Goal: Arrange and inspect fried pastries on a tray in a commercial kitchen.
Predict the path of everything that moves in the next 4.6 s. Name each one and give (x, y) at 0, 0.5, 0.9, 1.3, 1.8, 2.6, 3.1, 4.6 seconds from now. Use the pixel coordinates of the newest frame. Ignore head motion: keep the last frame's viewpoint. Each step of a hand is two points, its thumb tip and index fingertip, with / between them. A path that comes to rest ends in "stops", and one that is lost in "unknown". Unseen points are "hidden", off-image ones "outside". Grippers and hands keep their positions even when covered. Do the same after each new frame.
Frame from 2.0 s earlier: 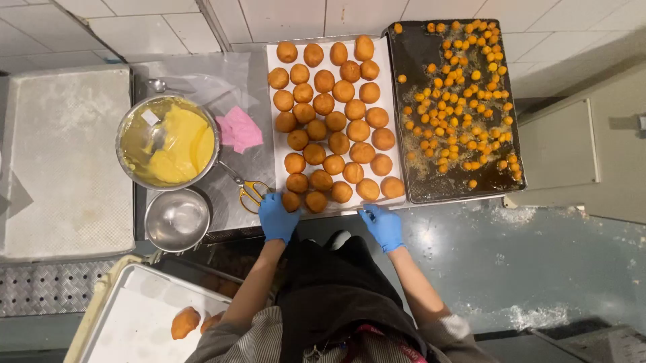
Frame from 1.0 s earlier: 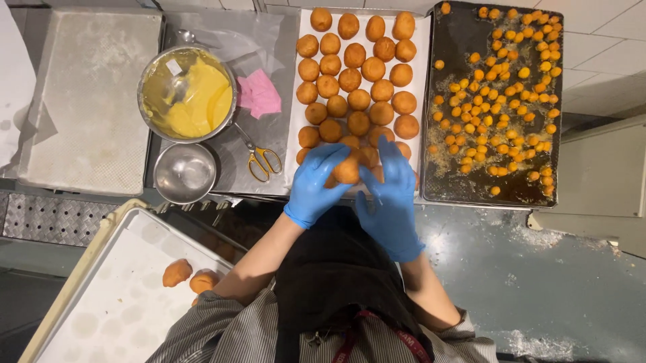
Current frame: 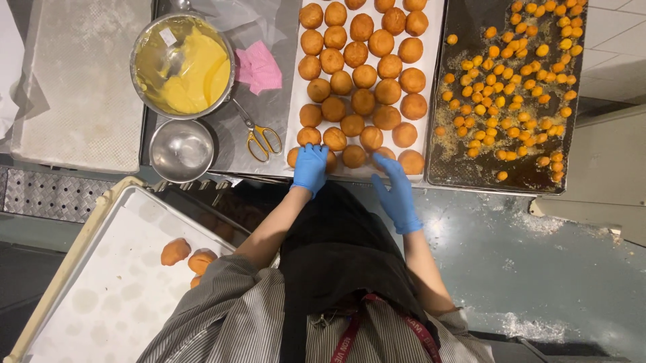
round golden fried pastry: (324, 160) (357, 157) (370, 166) (376, 177) (327, 160) stops
round golden fried pastry: (353, 156) (353, 156) (353, 156) (353, 156) (353, 156) (379, 162) (371, 169) (373, 155)
round golden fried pastry: (384, 157) (384, 157) (384, 157) (384, 157) (384, 157) hidden hidden (451, 166)
left hand: (326, 171)/(326, 150) (358, 169)/(355, 146) (366, 176)/(372, 156) (370, 184)/(381, 169) (322, 163)/(331, 153) (376, 174)/(381, 150) (361, 169)/(375, 158) (431, 183)/(435, 153)
right hand: (373, 178)/(377, 157) (373, 185)/(377, 160) (383, 191)/(382, 172) (382, 194)/(379, 179) (378, 195)/(380, 171) (378, 179)/(388, 158) (376, 184)/(375, 163) (431, 192)/(450, 175)

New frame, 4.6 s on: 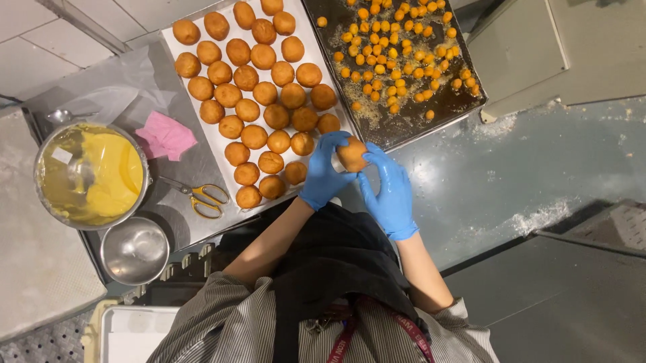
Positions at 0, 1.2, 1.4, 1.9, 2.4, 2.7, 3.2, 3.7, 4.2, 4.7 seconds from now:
round golden fried pastry: (351, 154) hidden hidden (337, 165) stops
round golden fried pastry: (328, 157) (328, 157) (384, 147) (455, 231) (444, 236) (439, 223) (436, 197) (355, 144) (363, 151) (363, 151)
round golden fried pastry: (328, 124) (328, 124) (328, 124) (328, 124) (328, 124) (328, 124) (328, 124) (328, 124) (328, 124) (339, 117)
left hand: (358, 169)/(344, 144) (367, 177)/(372, 148) (367, 147)/(376, 136) (408, 219)/(424, 197) (405, 223)/(419, 203) (404, 215)/(423, 198) (404, 197)/(425, 184) (343, 153)/(351, 134) (361, 158)/(369, 138) (333, 128)/(343, 108)
right hand: (358, 179)/(364, 157) (375, 215)/(393, 195) (386, 213)/(405, 193) (414, 230)/(432, 219) (412, 238)/(427, 226) (411, 233)/(425, 215) (412, 216)/(422, 192) (399, 192)/(422, 173) (388, 203)/(403, 184) (387, 197)/(402, 182)

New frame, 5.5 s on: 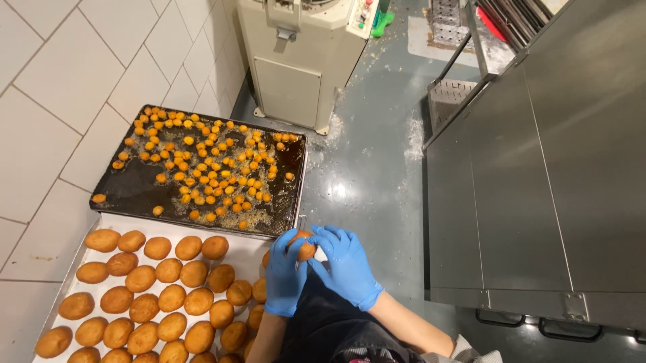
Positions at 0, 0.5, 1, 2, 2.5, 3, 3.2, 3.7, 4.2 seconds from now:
round golden fried pastry: (302, 245) (304, 266) (291, 249) (245, 261) stops
round golden fried pastry: (221, 277) (221, 277) (221, 277) (211, 273) (215, 281) (231, 285) (237, 285) (252, 277) (264, 271)
left hand: (307, 254)/(302, 239) (306, 268)/(300, 252) (294, 250)/(286, 237) (240, 261)/(225, 251) (282, 266)/(249, 245) (297, 269)/(258, 245) (300, 273)/(259, 248) (307, 277)/(279, 244) (304, 270)/(273, 244)
right hand: (310, 262)/(313, 237) (317, 286)/(304, 264) (326, 281)/(305, 250) (311, 267)/(297, 246) (290, 276)/(265, 259) (295, 270)/(282, 251) (303, 270)/(289, 241) (311, 244)/(298, 234) (307, 258)/(302, 238)

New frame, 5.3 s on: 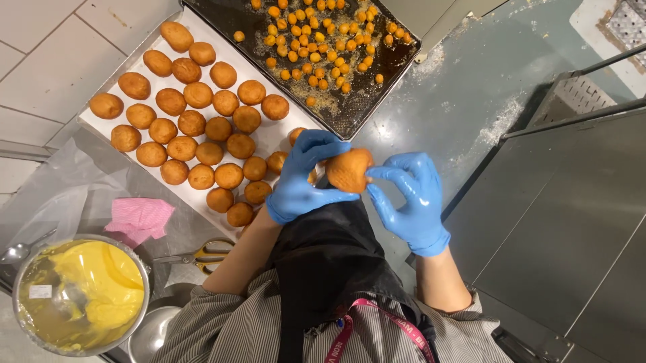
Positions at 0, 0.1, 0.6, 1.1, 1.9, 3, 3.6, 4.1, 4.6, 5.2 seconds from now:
round golden fried pastry: (349, 169) (348, 165) (336, 189) (276, 143) (268, 147) stops
round golden fried pastry: (275, 107) (275, 107) (275, 107) (275, 107) (332, 141) (282, 113) (276, 122) stops
round golden fried pastry: (246, 119) (246, 119) (246, 119) (246, 119) (246, 119) (246, 119) (273, 132) (314, 166) (311, 163) (247, 124)
left hand: (353, 196)/(346, 147) (353, 189)/(343, 149) (336, 201)/(331, 171) (289, 151)/(281, 136) (336, 157)/(329, 126) (285, 120)/(277, 101) (287, 149)/(268, 115) (318, 177)/(314, 157) (319, 173)/(323, 156) (244, 157)/(235, 146)
right hand: (372, 185)/(374, 171) (367, 185)/(371, 166) (335, 213)/(338, 181) (340, 197)/(346, 164) (347, 178)/(355, 145) (341, 193)/(338, 169) (341, 195)/(338, 170) (333, 191)/(329, 165) (335, 187)/(326, 160) (330, 192)/(328, 161)

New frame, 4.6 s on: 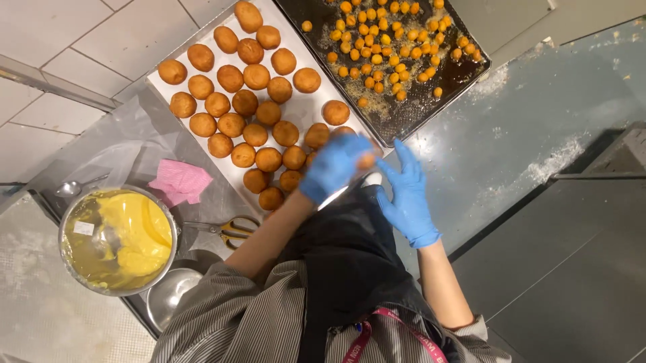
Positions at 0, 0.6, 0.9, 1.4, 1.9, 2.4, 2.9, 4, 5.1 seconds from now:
round golden fried pastry: (363, 157) (308, 104) stops
round golden fried pastry: (286, 133) (290, 129) (331, 139) (358, 163) (376, 177) (367, 166) (360, 173) (292, 125) (292, 125)
round golden fried pastry: (294, 157) (294, 157) (294, 157) (294, 157) (294, 157) (294, 157) (294, 157) (292, 150) (322, 177)
left hand: (367, 169)/(375, 153) (292, 135)/(286, 123) (337, 153)/(323, 125) (373, 178)/(356, 147) (373, 197)/(375, 164) (375, 188)/(370, 152) (364, 185)/(364, 163) (302, 155)/(296, 136) (330, 184)/(327, 163)
right hand: (381, 187)/(379, 158) (375, 191)/(381, 160) (374, 189)/(376, 160) (368, 181)/(379, 161) (387, 179)/(398, 155) (386, 184)/(386, 168) (375, 201)/(367, 175) (369, 184)/(369, 155) (338, 196)/(322, 179)

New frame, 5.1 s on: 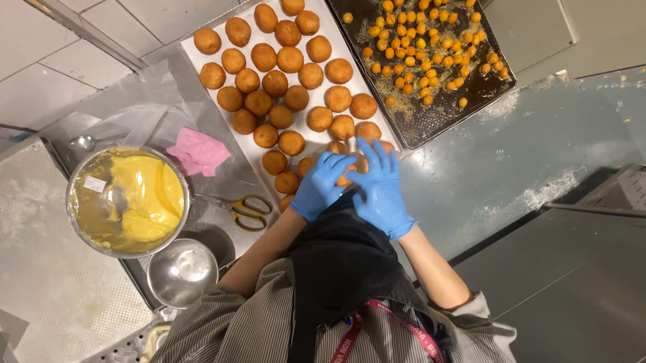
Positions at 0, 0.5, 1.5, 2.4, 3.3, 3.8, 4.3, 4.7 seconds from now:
round golden fried pastry: (346, 171) (321, 138) hidden (319, 142) stops
round golden fried pastry: (292, 142) (292, 142) (334, 155) (298, 137) stops
round golden fried pastry: (275, 161) (275, 161) (275, 161) (275, 161) (321, 150) (333, 166) (278, 157) (275, 159)
left hand: (351, 180)/(352, 159) (315, 136)/(318, 129) (337, 168)/(335, 146) (300, 146)/(303, 126) (330, 171)/(319, 133) (339, 177)/(335, 153) (285, 167)/(281, 146) (324, 175)/(305, 160)
right hand: (358, 193)/(345, 173) (362, 181)/(363, 153) (351, 177)/(349, 154) (350, 183)/(345, 152) (342, 183)/(333, 158) (346, 184)/(339, 166) (361, 186)/(359, 154) (365, 181)/(361, 153)

